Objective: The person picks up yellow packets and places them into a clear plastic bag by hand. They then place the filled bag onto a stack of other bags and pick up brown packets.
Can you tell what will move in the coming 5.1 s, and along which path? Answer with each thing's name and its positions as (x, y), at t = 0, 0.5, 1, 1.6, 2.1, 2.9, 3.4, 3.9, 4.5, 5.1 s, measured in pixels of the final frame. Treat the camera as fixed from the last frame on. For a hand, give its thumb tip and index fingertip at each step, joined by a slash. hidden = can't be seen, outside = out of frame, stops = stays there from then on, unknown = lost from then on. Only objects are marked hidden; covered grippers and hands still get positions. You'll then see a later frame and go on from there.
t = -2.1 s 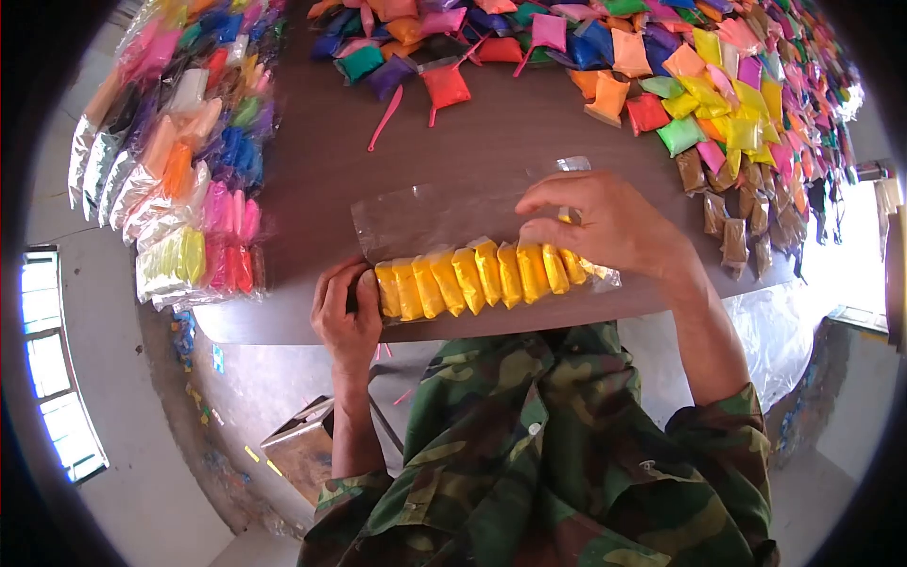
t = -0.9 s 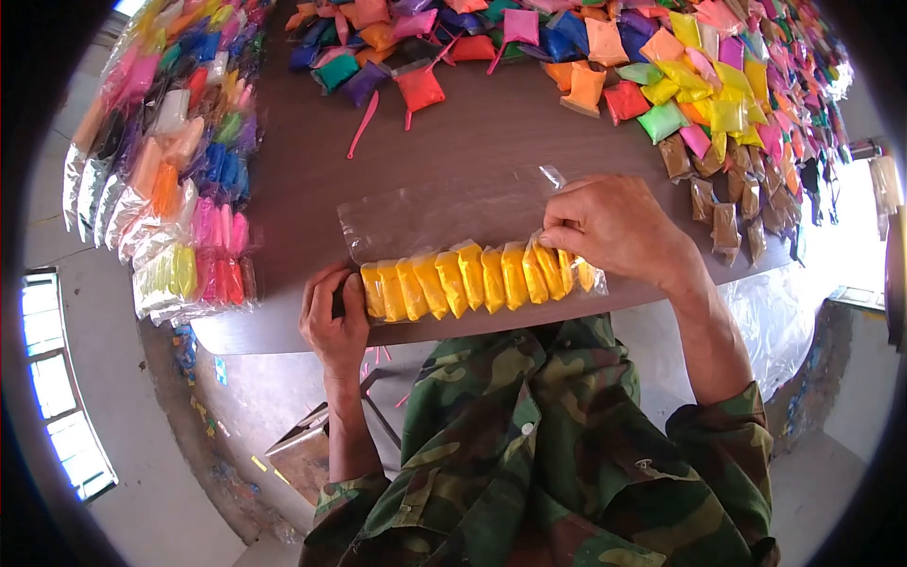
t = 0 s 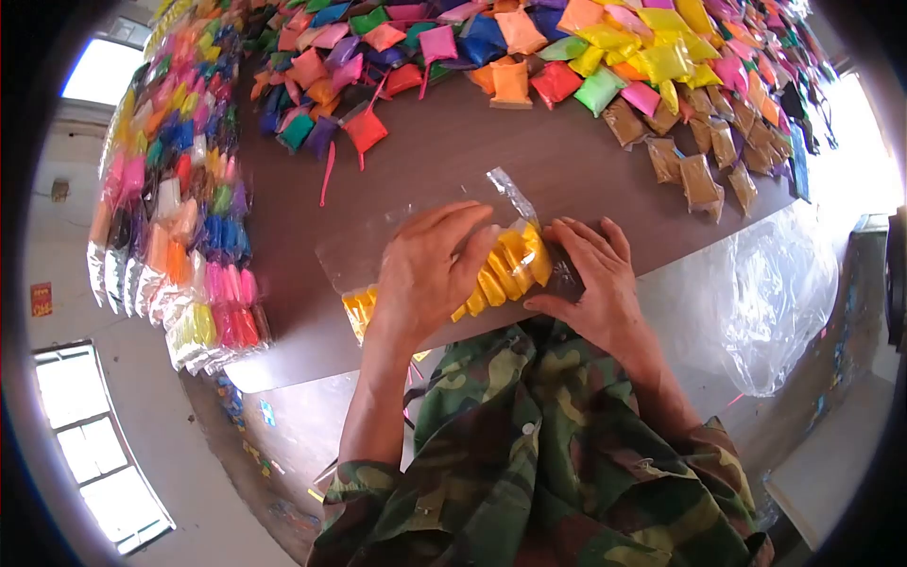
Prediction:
clear plastic bag of yellow packets: (453, 286) (471, 282) (475, 285) (468, 287) (477, 291) (473, 286) (468, 288) (461, 290) stops
left hand: (487, 233)/(480, 209) (536, 238)/(529, 223) (522, 260)/(527, 242) (512, 261)/(512, 240) (530, 257)/(530, 239) (496, 329)/(464, 248) (485, 310)/(471, 271) (455, 309)/(434, 260) (437, 313)/(428, 283) (392, 329)/(376, 302)
right hand: (534, 303)/(556, 226) (529, 306)/(555, 230) (546, 268)/(554, 231) (536, 223)/(544, 219) (544, 198)/(546, 194) (545, 193)/(546, 194) (538, 239)/(539, 200) (499, 280)/(496, 265) (462, 307)/(441, 280) (456, 305)/(452, 286)

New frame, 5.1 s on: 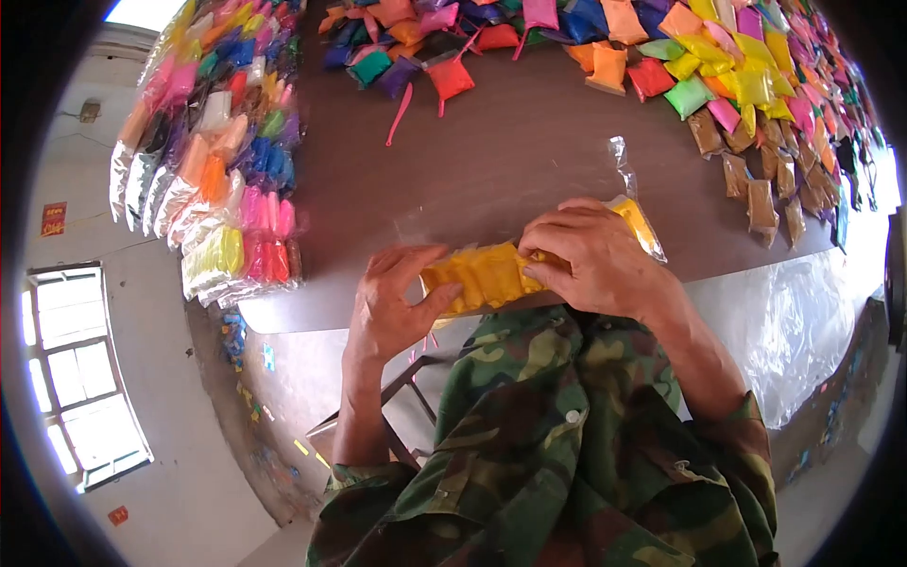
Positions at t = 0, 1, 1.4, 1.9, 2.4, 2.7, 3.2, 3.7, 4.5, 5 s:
clear plastic bag of yellow packets: (536, 264) (532, 259) (531, 261) (527, 267) (524, 267) (510, 269) (519, 264) (516, 262) (519, 262) (529, 264)
left hand: (450, 286)/(439, 254) (421, 254)/(419, 241) (415, 280)/(417, 271) (409, 259)/(418, 268) (406, 253)/(414, 266) (384, 261)/(387, 257) (434, 274)/(435, 263) (448, 267)/(446, 247) (477, 274)/(470, 243) (517, 262)/(507, 243)
right hand: (531, 271)/(529, 250) (466, 267)/(477, 257) (455, 282)/(445, 258) (436, 302)/(420, 271) (434, 303)/(430, 274) (463, 283)/(462, 251) (481, 274)/(482, 249) (479, 264)/(488, 253) (579, 245)/(574, 204) (573, 247)/(575, 234)

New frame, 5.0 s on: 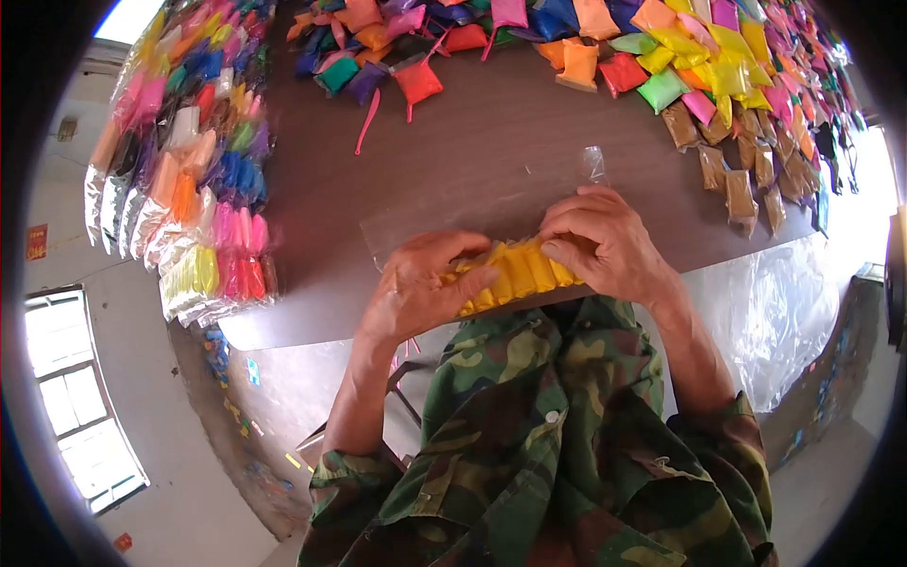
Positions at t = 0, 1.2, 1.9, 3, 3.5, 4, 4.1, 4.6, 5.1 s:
left hand: (492, 268)/(481, 248) (502, 250)/(499, 248) (499, 241)/(506, 231) (495, 235)/(499, 227) (477, 223)/(467, 201) (417, 234)/(411, 220) (412, 251)/(411, 240) (420, 309)/(431, 293) (431, 324)/(439, 309)
right hand: (548, 249)/(550, 236) (553, 246)/(554, 228) (534, 307)/(525, 257) (518, 305)/(511, 268) (499, 311)/(486, 278) (495, 312)/(481, 277) (494, 310)/(480, 275) (493, 309)/(482, 278) (497, 302)/(493, 274)

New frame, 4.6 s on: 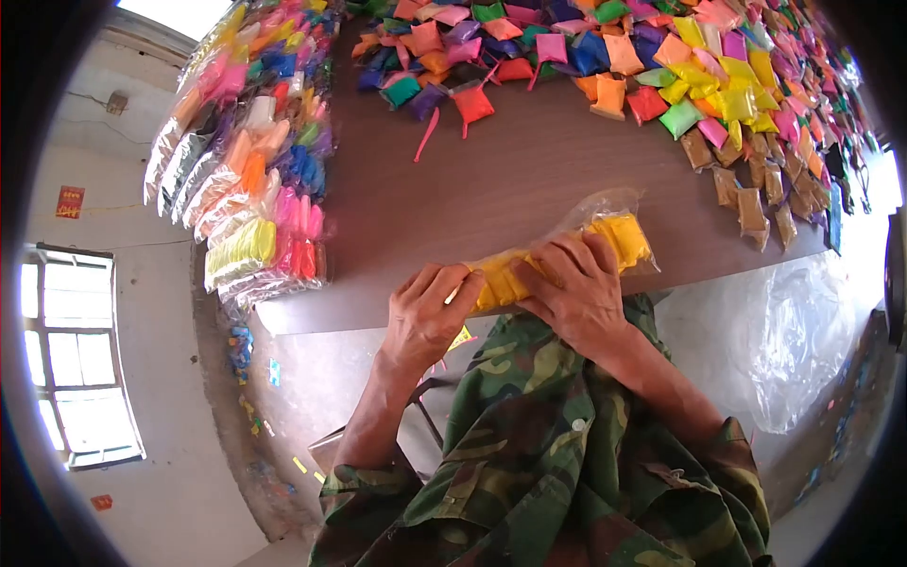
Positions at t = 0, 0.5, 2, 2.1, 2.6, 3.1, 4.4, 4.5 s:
clear plastic bag of yellow packets: (541, 266) (535, 268) (521, 218) (523, 218) (528, 225) (531, 227) (519, 228) (520, 229)
left hand: (465, 294)/(476, 278) (473, 310)/(482, 294) (461, 265)/(461, 242) (459, 264)/(460, 241) (454, 266)/(457, 239) (450, 267)/(451, 240) (452, 272)/(432, 239) (450, 275)/(431, 242)
right hand: (529, 301)/(522, 268) (533, 295)/(532, 265) (607, 189)/(598, 181) (610, 193)/(602, 187) (613, 227)/(603, 210) (606, 249)/(604, 217) stops

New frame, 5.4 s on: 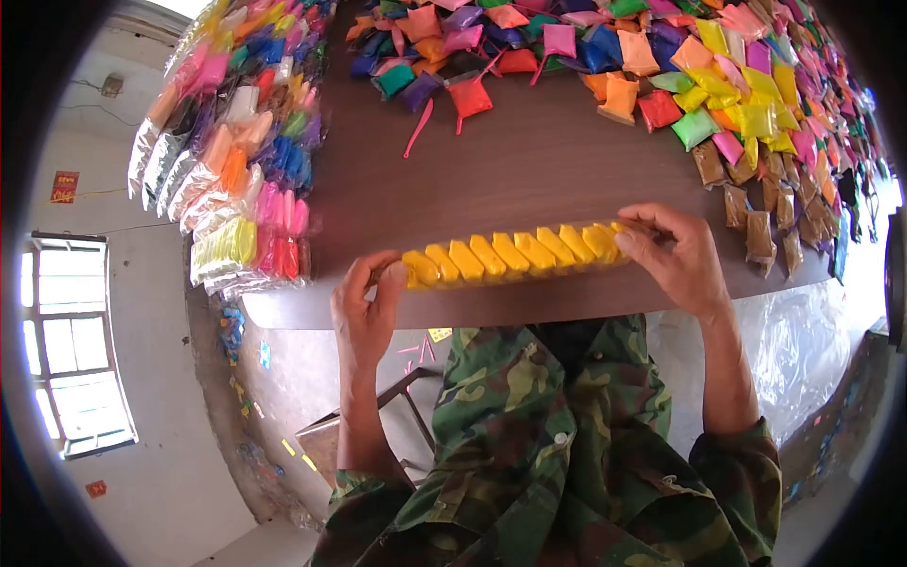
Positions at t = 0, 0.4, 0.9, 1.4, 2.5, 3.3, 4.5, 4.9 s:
clear plastic bag of yellow packets: (510, 255) (515, 242) (515, 236) (487, 243) (504, 223) (497, 222) (503, 230) (506, 236)
left hand: (400, 267)/(393, 257) (407, 227)/(402, 226) (429, 245)/(401, 222) (401, 248)/(374, 227) (426, 228)/(397, 207) (420, 233)/(397, 214) (419, 238)/(395, 223) (421, 247)/(399, 228)
right hand: (619, 234)/(624, 222) (610, 222)/(615, 198) (602, 220)/(619, 192) (575, 230)/(596, 199) (604, 200)/(618, 180) (597, 204)/(607, 187) (599, 211)/(603, 192) (608, 220)/(613, 199)

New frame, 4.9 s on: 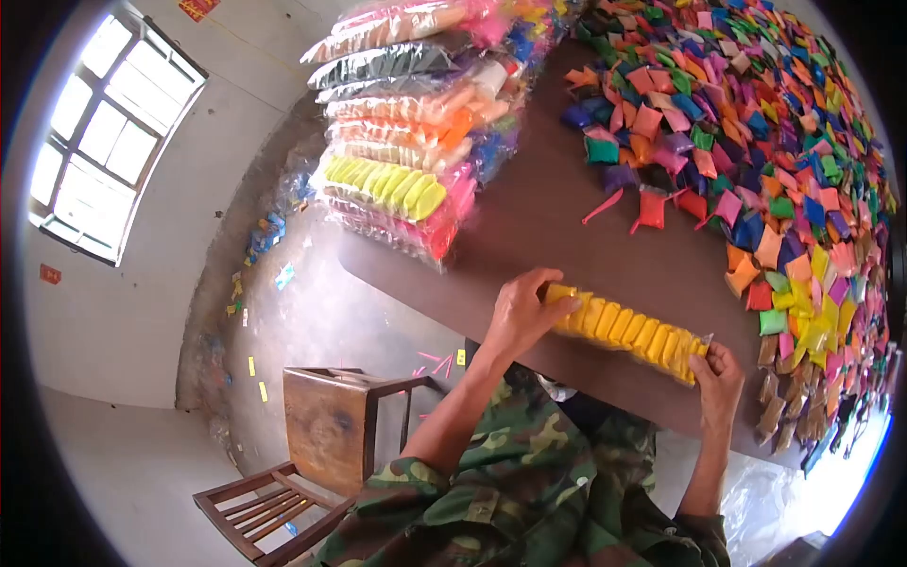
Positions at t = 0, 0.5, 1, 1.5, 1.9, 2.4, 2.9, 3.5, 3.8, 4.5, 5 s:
left hand: (572, 305)/(557, 278) (563, 298)/(554, 278) (562, 300)/(553, 273) (558, 340)/(578, 284) (558, 343)/(580, 285) (607, 359)/(637, 309) (638, 371)/(668, 321) (632, 373)/(664, 312) (543, 342)/(567, 283) (547, 305)/(542, 303) (545, 304)/(547, 306)

